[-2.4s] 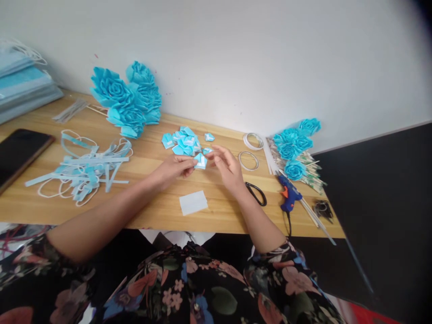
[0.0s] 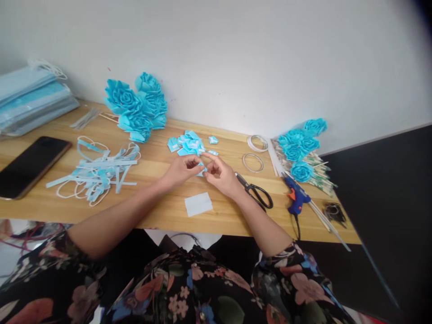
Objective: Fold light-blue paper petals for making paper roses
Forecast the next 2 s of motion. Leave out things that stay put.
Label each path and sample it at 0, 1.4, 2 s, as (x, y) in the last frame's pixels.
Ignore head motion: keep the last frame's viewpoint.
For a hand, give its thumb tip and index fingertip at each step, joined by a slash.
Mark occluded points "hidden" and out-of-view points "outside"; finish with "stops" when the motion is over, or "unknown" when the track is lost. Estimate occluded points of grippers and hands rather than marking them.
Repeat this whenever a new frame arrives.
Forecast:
right hand: (205, 174)/(201, 154) (202, 170)/(210, 176) (204, 169)/(205, 173)

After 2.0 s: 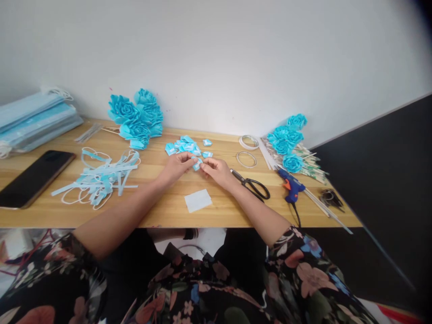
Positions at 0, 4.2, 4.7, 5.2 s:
right hand: (200, 165)/(202, 170) (248, 194)/(244, 185) (252, 186)/(247, 180) (250, 165)/(248, 166)

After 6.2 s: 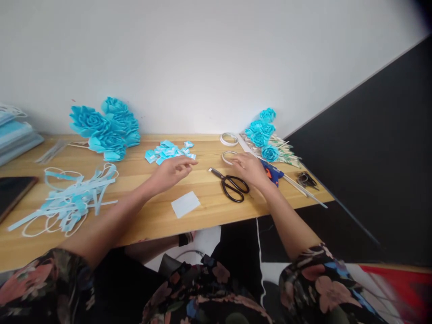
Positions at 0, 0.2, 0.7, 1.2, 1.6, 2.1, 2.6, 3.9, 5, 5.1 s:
white and light-blue paper rectangle: (185, 204) (185, 204) (185, 204) (182, 185) (176, 165) (176, 164) (174, 163) (176, 161) (178, 156) (178, 157)
left hand: (192, 170)/(197, 166) (183, 168)/(187, 165) (181, 169)/(186, 166) (188, 168)/(193, 169) (180, 161)/(182, 164) (180, 161)/(182, 166) (182, 165)/(180, 162) (184, 165)/(183, 159) (182, 161)/(182, 166) (181, 161)/(181, 165)
right hand: (234, 164)/(228, 163) (233, 185)/(229, 179) (211, 186)/(207, 179) (190, 176)/(190, 178) (191, 155)/(186, 147) (185, 166)/(184, 168) (186, 166)/(185, 168) (186, 164)/(184, 161) (186, 160)/(185, 146) (185, 160)/(184, 148)

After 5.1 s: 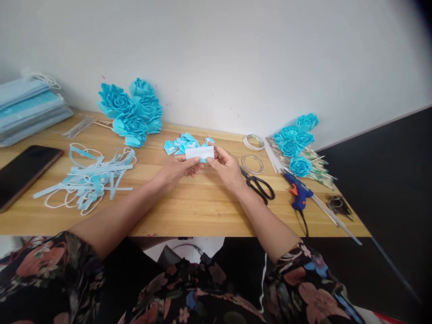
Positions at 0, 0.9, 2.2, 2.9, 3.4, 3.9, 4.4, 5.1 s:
white and light-blue paper rectangle: (200, 154) (203, 153) (204, 156) (204, 156) (201, 157) (197, 152) (206, 173) (207, 189)
thin white tape roll: (252, 164) (252, 164) (252, 164) (252, 164) (252, 164) (252, 164) (253, 163) (234, 183)
left hand: (203, 159)/(201, 163) (201, 159)/(196, 164) (201, 159)/(194, 167) (201, 156)/(196, 167) (199, 160)/(193, 169) (195, 155)/(189, 162) (205, 173)/(195, 181) (223, 190)/(229, 186)
right hand: (207, 159)/(207, 144) (206, 162)/(206, 161) (201, 165)/(206, 171) (199, 167)/(204, 172) (199, 168)/(203, 173) (199, 169)/(201, 176) (252, 154)/(250, 157) (249, 192)/(244, 194)

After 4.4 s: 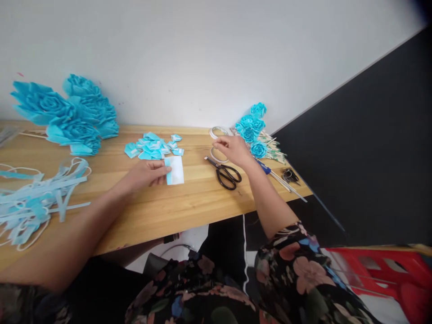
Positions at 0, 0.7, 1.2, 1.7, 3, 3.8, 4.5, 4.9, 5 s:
white and light-blue paper rectangle: (174, 170) (179, 184) stops
black scissors: (223, 172) (223, 172) (222, 173) (234, 163) (204, 183) (263, 182) (250, 184) (239, 176) (234, 179)
thin white tape roll: (220, 153) (202, 175) (199, 161) (185, 150) (192, 159) (208, 152) (211, 141) (202, 143) (202, 145)
small white tape snippet: hidden hidden hidden hidden hidden (251, 167) (244, 168) (230, 166) hidden
short white tape strip: hidden hidden hidden hidden hidden (252, 151) (244, 158) (229, 154) (222, 162)
left hand: (173, 170)/(164, 179) (189, 182)/(195, 178) (194, 170)/(189, 174) (178, 157)/(181, 167) (188, 173)/(189, 175) (209, 158)/(203, 163) (212, 151)/(208, 153) (201, 154)/(198, 156) (201, 157)/(199, 158)
right hand: (215, 145)/(215, 148) (212, 179)/(210, 182) (228, 177)/(226, 170) (233, 166)/(223, 154) (210, 182)/(187, 186) (273, 192)/(257, 184) (261, 178)/(248, 182) (244, 172)/(245, 184) (240, 170)/(243, 180)

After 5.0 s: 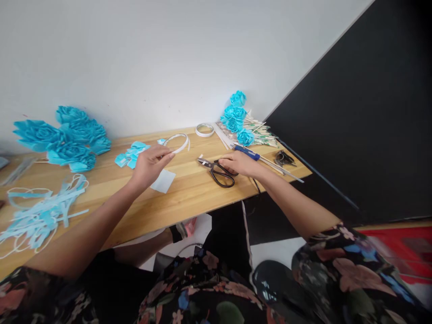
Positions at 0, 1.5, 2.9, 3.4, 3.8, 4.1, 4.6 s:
black scissors: (217, 171) (216, 171) (210, 174) (207, 178) (218, 164) (206, 180) (198, 186)
thin white tape roll: (176, 144) (200, 152) stops
small white tape snippet: hidden hidden (196, 170) (187, 166) (176, 161) (180, 166) hidden
short white tape strip: (200, 157) hidden hidden hidden (198, 142) (187, 151) (177, 158)
left hand: (174, 155)/(175, 156) (181, 178)/(186, 180) (186, 173)/(187, 171) (188, 171)/(189, 175) (173, 158)/(171, 165) (179, 165)/(176, 175) (172, 171)/(174, 175)
right hand: (219, 161)/(224, 170) (211, 158)/(211, 162) (218, 170)/(209, 166) (214, 182)/(202, 172) (216, 166)/(207, 163) (207, 178)/(193, 178) (200, 185)/(185, 183)

